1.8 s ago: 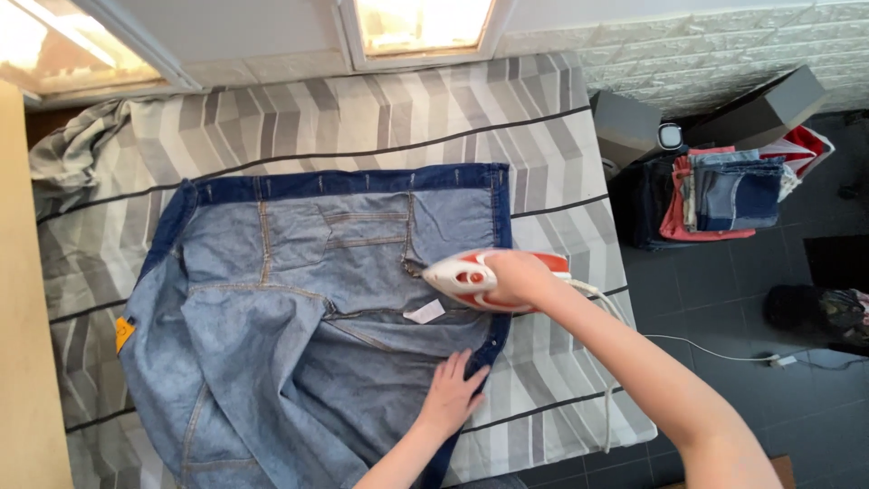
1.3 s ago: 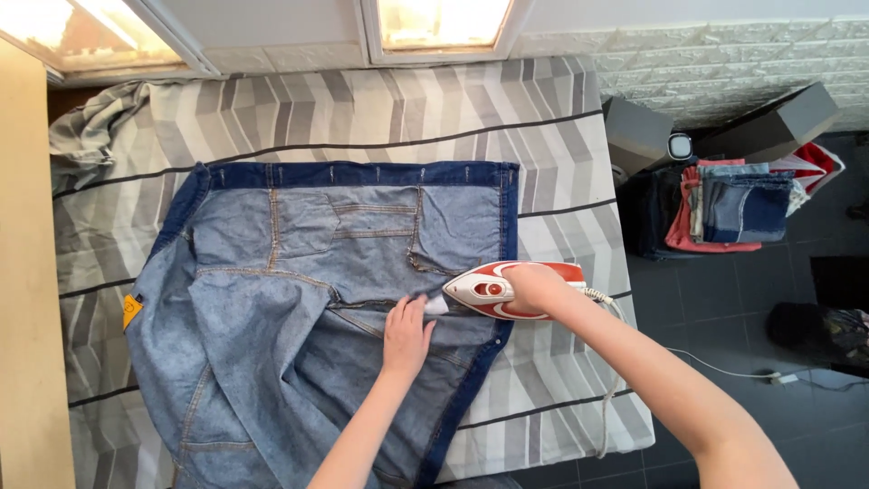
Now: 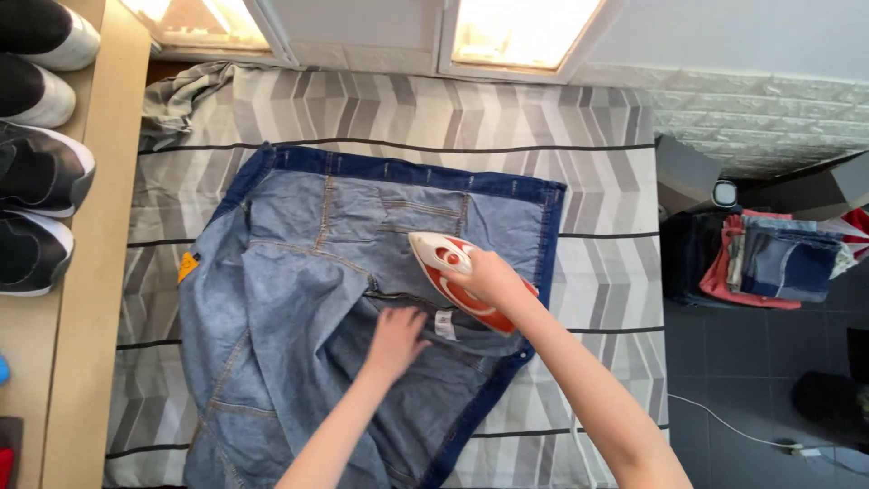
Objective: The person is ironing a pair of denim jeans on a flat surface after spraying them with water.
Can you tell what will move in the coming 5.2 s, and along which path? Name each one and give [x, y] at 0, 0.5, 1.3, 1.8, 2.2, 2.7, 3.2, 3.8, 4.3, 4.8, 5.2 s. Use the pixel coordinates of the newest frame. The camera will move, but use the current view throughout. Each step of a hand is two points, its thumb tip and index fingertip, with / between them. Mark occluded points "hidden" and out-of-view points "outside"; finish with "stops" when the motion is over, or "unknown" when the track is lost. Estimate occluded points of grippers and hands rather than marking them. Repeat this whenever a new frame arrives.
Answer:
red and white steam iron: [468, 280] [426, 263] [398, 274] [391, 270] [394, 258] [365, 246] [367, 246] [388, 239] [373, 248] [408, 241] [390, 243]
left hand: [425, 342]/[425, 316] [405, 344]/[409, 339] [391, 345]/[377, 319] [329, 312]/[335, 301] [325, 308]/[333, 301] [322, 309]/[333, 301] [319, 315]/[332, 295] [320, 318]/[332, 296] stops
right hand: [440, 277]/[466, 270] [393, 270]/[420, 253] [366, 282]/[394, 265] [359, 275]/[388, 261] [360, 247]/[398, 249] [341, 231]/[372, 235] [348, 227]/[373, 246] [383, 209]/[409, 191] [362, 223]/[387, 198] [415, 204]/[444, 200] [375, 224]/[395, 195]

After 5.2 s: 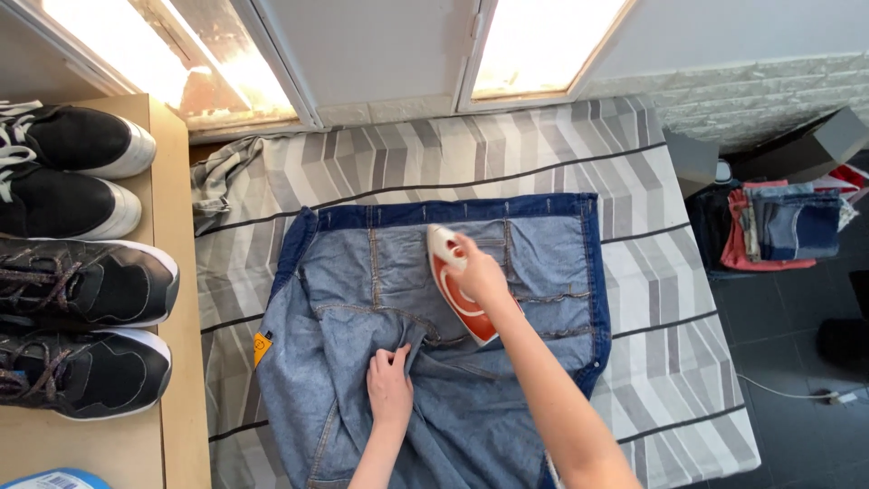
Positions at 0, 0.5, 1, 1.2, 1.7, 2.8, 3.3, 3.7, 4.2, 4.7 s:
red and white steam iron: [463, 284] [448, 278] [469, 261] [466, 258] [475, 291] [486, 309] [610, 208] [552, 218] [520, 207] [475, 211]
right hand: [446, 268]/[457, 236] [433, 267]/[429, 228] [455, 257]/[439, 221] [447, 246]/[448, 209] [469, 252]/[486, 239] [479, 298]/[485, 259] [611, 213]/[573, 180] [559, 214]/[529, 189] [520, 208]/[494, 183] [465, 214]/[449, 183]

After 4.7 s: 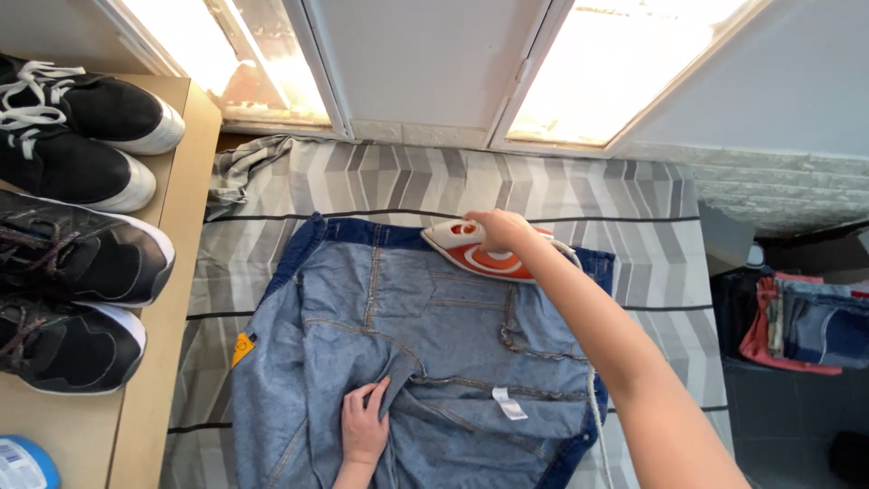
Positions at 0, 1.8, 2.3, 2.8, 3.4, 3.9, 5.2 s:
red and white steam iron: [486, 250] [528, 247] [570, 257] [472, 243] [439, 240] [440, 240] [456, 265]
right hand: [475, 251]/[465, 217] [528, 253]/[508, 223] [571, 263]/[550, 229] [460, 245]/[448, 212] [436, 241]/[419, 206] [430, 243]/[416, 208] [450, 255]/[448, 223]

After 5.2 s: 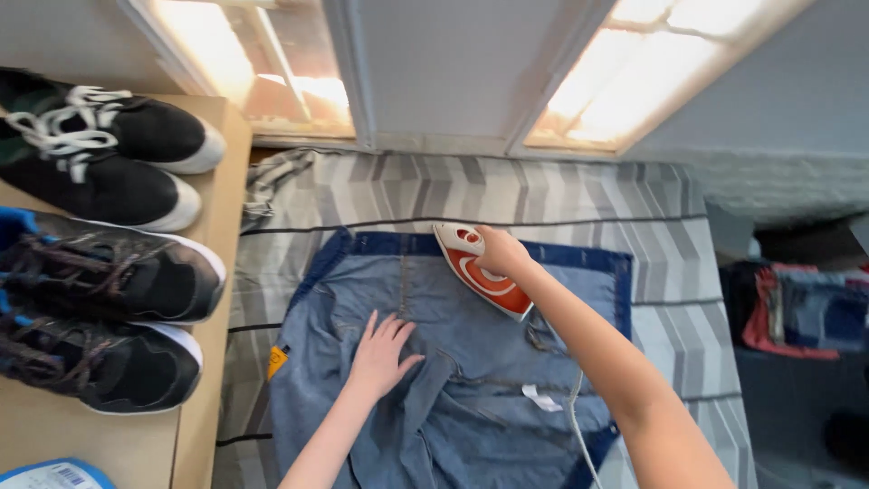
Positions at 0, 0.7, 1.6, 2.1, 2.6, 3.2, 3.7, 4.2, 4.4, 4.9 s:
red and white steam iron: [483, 270] [496, 324] [588, 348] [599, 333] [627, 347] [631, 367] [609, 369] [630, 371] [593, 370] [596, 373]
left hand: [423, 356]/[413, 326] [440, 343]/[427, 308] [486, 312]/[474, 276] [487, 312]/[477, 280] [532, 337]/[520, 299] [586, 468]/[582, 432] [599, 454]/[599, 450] stops
right hand: [478, 262]/[473, 230] [486, 302]/[507, 275] [574, 325]/[593, 293] [587, 321]/[592, 281] [608, 343]/[599, 297] [627, 389]/[596, 353] [599, 390]/[573, 353] [624, 393]/[592, 359] [584, 390]/[556, 355] [591, 394]/[560, 357]

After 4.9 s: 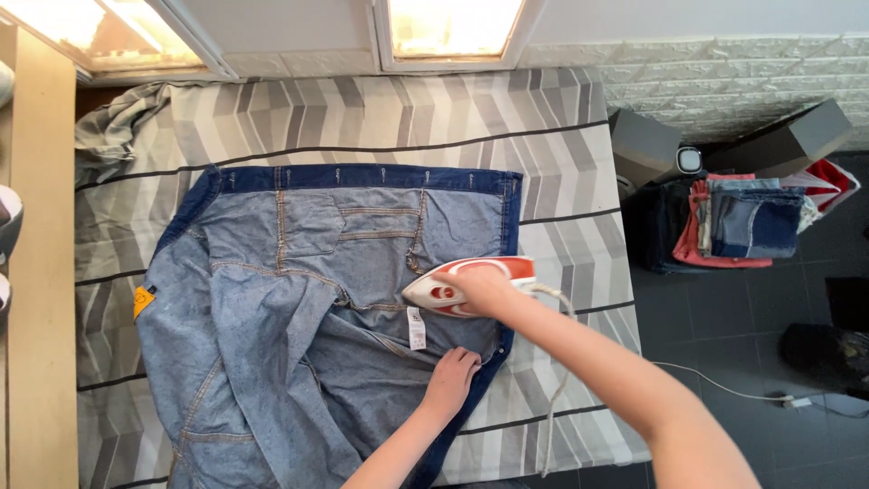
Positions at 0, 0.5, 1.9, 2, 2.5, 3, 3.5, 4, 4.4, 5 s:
red and white steam iron: [468, 287] [498, 284] [397, 277] [390, 285] [335, 260] [275, 234] [242, 234] [246, 226] [257, 218] [219, 242]
left hand: [478, 366]/[480, 364] [474, 366]/[476, 365] [317, 319]/[327, 305] [308, 317]/[319, 302] [223, 293]/[220, 274] [219, 281]/[223, 274] [193, 254]/[194, 258] [190, 252]/[192, 258] [193, 263]/[161, 244] [208, 295]/[203, 299]
right hand: [462, 307]/[434, 275] [495, 300]/[463, 270] [382, 287]/[362, 248] [377, 298]/[353, 262] [316, 263]/[313, 216] [251, 234]/[241, 197] [218, 237]/[209, 201] [229, 235]/[213, 200] [242, 227]/[224, 190] [188, 257]/[184, 222]

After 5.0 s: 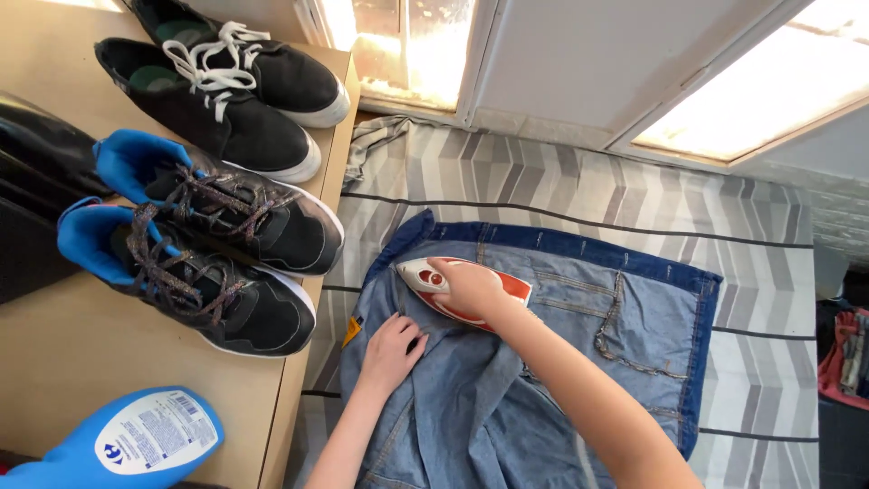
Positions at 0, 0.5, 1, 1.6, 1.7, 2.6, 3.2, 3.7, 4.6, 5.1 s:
red and white steam iron: [463, 292] [468, 292] [482, 312] [452, 293] [449, 290] [450, 269] [448, 279] [433, 274] [471, 281] [461, 279]
left hand: [427, 337]/[419, 339] [417, 340]/[415, 340] [413, 338]/[416, 336] [401, 316]/[408, 302] [400, 300]/[401, 277] [385, 299]/[386, 266] [385, 296]/[386, 265] [386, 296]/[382, 270] stops
right hand: [434, 301]/[429, 262] [462, 300]/[435, 267] [459, 289]/[481, 249] [432, 268]/[450, 240] [429, 267]/[448, 240] [447, 240]/[473, 224] [438, 253]/[461, 230] [412, 255]/[426, 224] [458, 256]/[483, 233] [448, 253]/[475, 234]

